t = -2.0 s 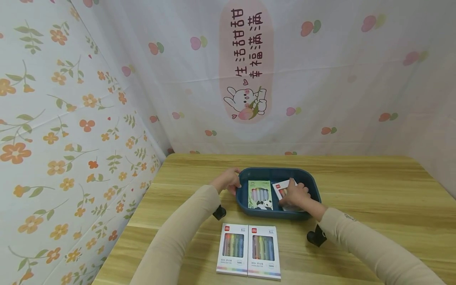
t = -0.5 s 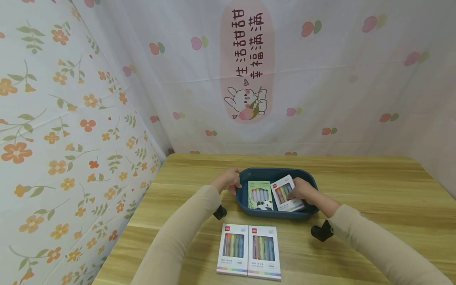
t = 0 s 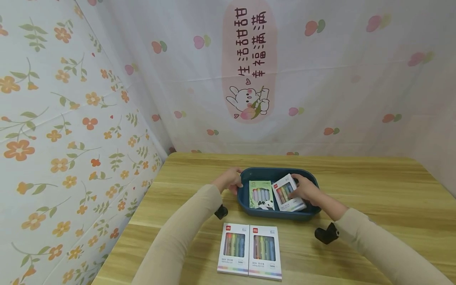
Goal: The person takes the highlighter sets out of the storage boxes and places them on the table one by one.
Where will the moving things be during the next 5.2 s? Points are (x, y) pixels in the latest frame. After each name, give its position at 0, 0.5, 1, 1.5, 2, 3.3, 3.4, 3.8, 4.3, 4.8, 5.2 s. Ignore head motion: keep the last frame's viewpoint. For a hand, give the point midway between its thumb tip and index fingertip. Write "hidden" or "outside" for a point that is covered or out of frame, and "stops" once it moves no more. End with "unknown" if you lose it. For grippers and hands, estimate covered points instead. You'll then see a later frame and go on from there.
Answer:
white highlighter box: (289, 193) (293, 190) (298, 185) (305, 190) (308, 203) (310, 251) (311, 252) (307, 251) (301, 253) stops
right hand: (293, 186) (297, 179) (303, 174) (313, 180) (316, 191) (317, 238) (317, 240) (314, 241) (310, 240) (306, 240) (306, 242)

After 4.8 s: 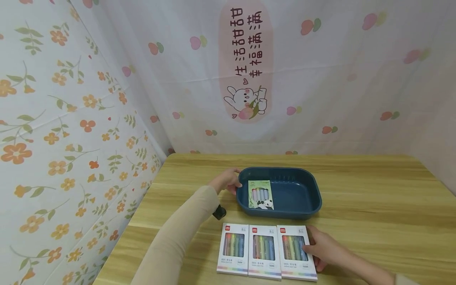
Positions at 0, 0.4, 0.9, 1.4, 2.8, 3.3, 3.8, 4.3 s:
right hand: (305, 239) (305, 241) (309, 236) (303, 204) (270, 181) (266, 182) stops

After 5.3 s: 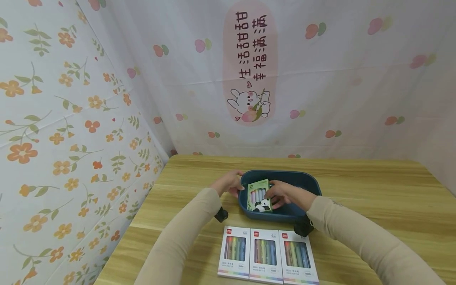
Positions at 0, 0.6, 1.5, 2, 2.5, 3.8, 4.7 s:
green panda highlighter box: (259, 196) (260, 195) (275, 187) (290, 184) (304, 188) (343, 223) (343, 250)
right hand: (269, 190) (269, 187) (286, 177) (302, 174) (316, 176) (358, 208) (359, 238)

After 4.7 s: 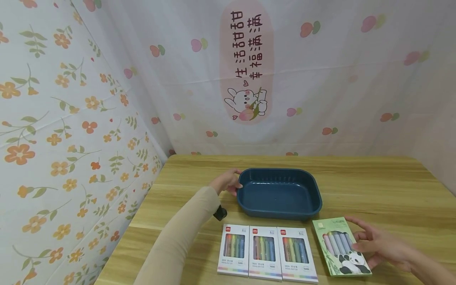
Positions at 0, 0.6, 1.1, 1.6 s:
green panda highlighter box: (340, 245) (331, 252) (330, 255) (330, 255)
right hand: (355, 233) (341, 238) (341, 246) (341, 248)

